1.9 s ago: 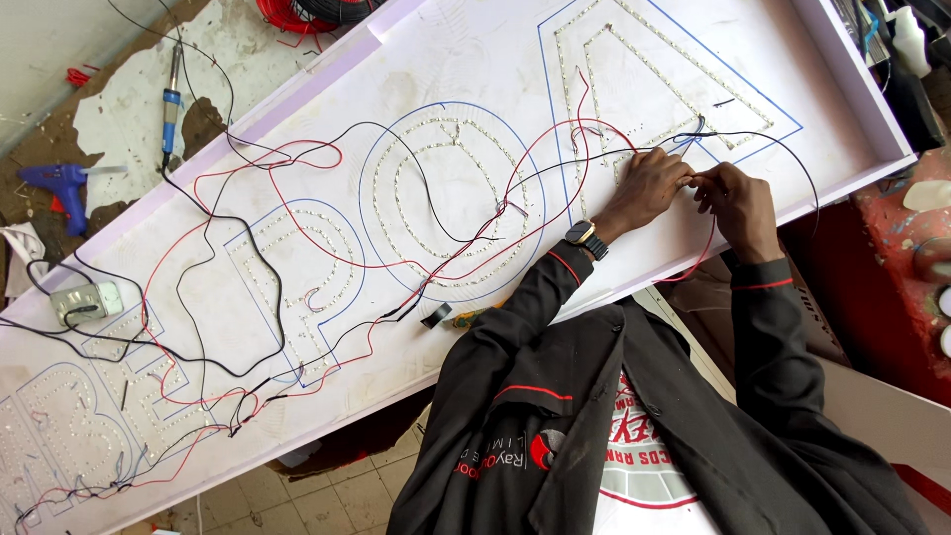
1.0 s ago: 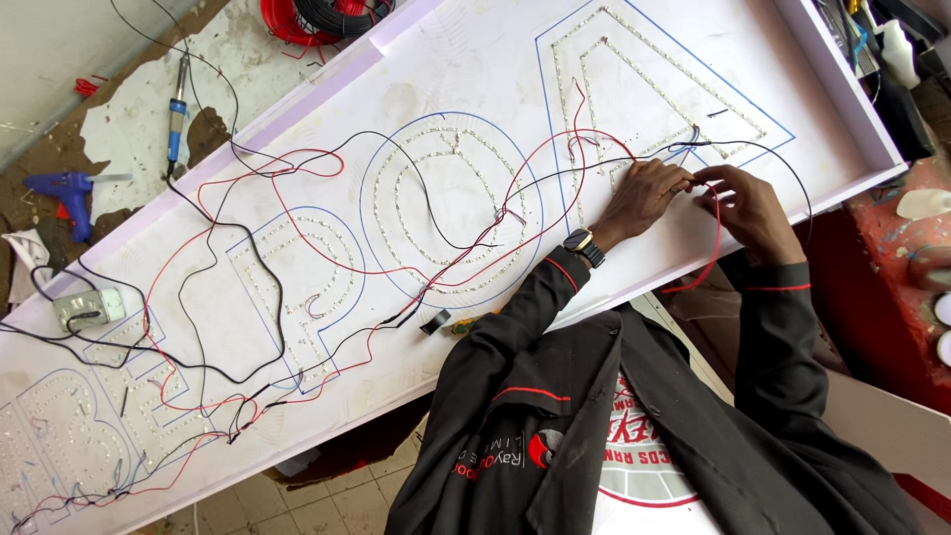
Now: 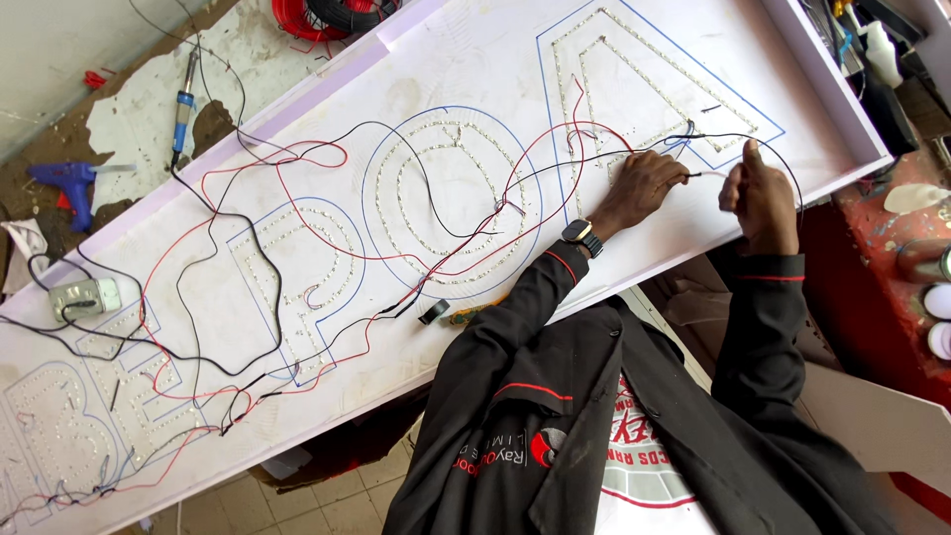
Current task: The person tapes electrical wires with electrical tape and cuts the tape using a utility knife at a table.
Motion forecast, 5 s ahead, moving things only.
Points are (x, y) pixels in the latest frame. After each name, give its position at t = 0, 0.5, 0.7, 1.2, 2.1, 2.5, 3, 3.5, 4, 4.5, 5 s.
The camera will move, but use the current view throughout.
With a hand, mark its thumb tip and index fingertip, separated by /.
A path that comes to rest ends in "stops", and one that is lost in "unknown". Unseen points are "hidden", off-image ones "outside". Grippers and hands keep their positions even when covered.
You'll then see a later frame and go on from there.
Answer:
black electrical tape roll: (434, 311) (434, 311) (434, 311) (436, 312) (414, 314) (419, 320) (415, 319) (367, 220) stops
yellow utility knife: (467, 315) (467, 315) (467, 315) (458, 322) (398, 317) (422, 320) (455, 307) (441, 240) (496, 237) (445, 204) (449, 210)
spliced red and black wires: (496, 220) (482, 240) (482, 240) (482, 240) (482, 240) (482, 240) (482, 240) (482, 240) (469, 263) (481, 274) (467, 282)
loose red wire: (371, 259) (371, 259) (371, 259) (371, 259) (371, 259) (371, 259) (371, 259) (418, 209) (435, 215) (410, 197) (394, 202)
left hand: (679, 177)/(683, 183) (644, 217)/(647, 198) (588, 241)/(588, 240) (404, 313)/(396, 300) (377, 317)/(384, 317) (381, 319)/(390, 329) (378, 321)/(389, 327) (341, 259)/(320, 259) (464, 274)/(470, 263) (468, 297)/(470, 281) (409, 320)/(401, 300)
right hand: (751, 135)/(729, 191) (661, 201)/(659, 194) (574, 233)/(575, 227) (475, 335)/(478, 310) (393, 331)/(398, 320) (412, 336)/(415, 326) (451, 323)/(457, 308) (442, 263)/(419, 223) (472, 252)/(455, 231) (435, 256)/(423, 216) (486, 285)/(487, 281)

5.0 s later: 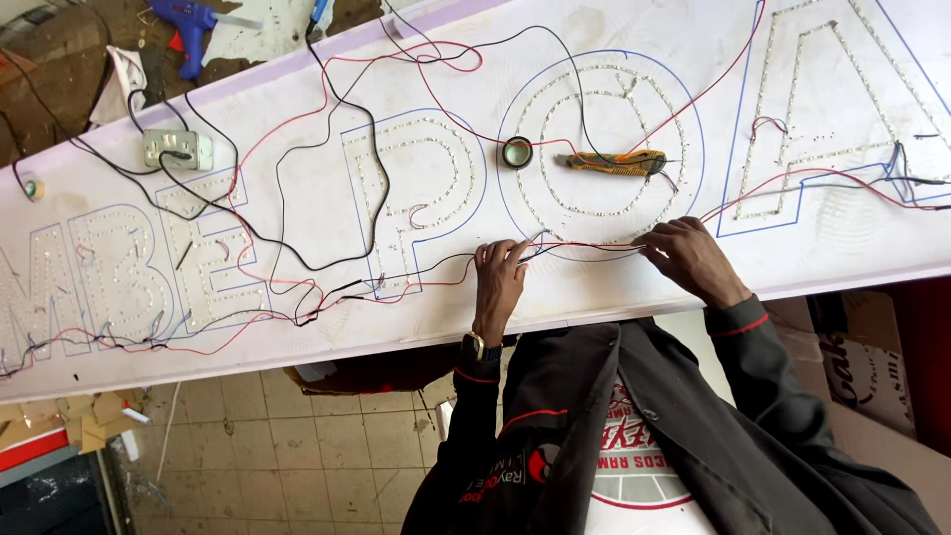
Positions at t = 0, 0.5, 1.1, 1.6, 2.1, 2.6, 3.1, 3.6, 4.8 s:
black electrical tape roll: (516, 152) (516, 152) (516, 152) (516, 152) (516, 152) (516, 152) (516, 152) (546, 175) (545, 240)
spliced red and black wires: (590, 245) (588, 244) (580, 254) (580, 248) (597, 241) (610, 238) (628, 231) (640, 194) (640, 194)
left hand: (527, 266)/(528, 243) (508, 259)/(517, 246) (517, 265)/(524, 257) (517, 260)/(532, 244) (525, 269)/(517, 240) (505, 264)/(480, 238) (502, 281)/(467, 261) (500, 286)/(467, 268) (553, 257)/(533, 217)
right hand: (638, 253)/(637, 248) (631, 257)/(632, 246) (622, 273)/(619, 253) (621, 260)/(605, 254) (520, 282)/(519, 236) (517, 288)/(517, 233) (511, 255)/(514, 230) (538, 195)/(545, 184) (538, 266)/(549, 245)

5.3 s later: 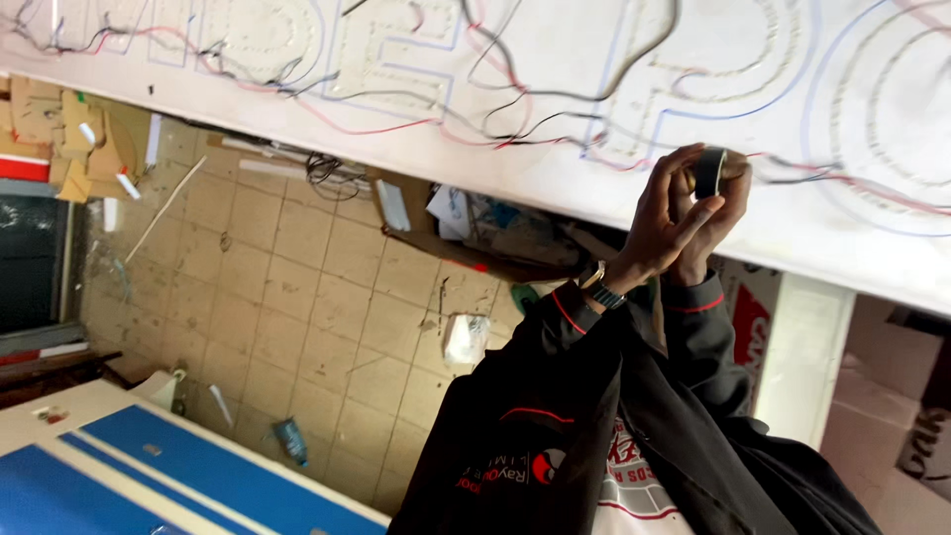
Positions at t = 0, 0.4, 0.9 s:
black electrical tape roll: (709, 172) (576, 164) (436, 108)
left hand: (715, 203)/(695, 144) (586, 188)/(573, 138) (390, 131)/(431, 94)
right hand: (696, 170)/(700, 173) (546, 155)/(556, 154) (410, 105)/(413, 101)

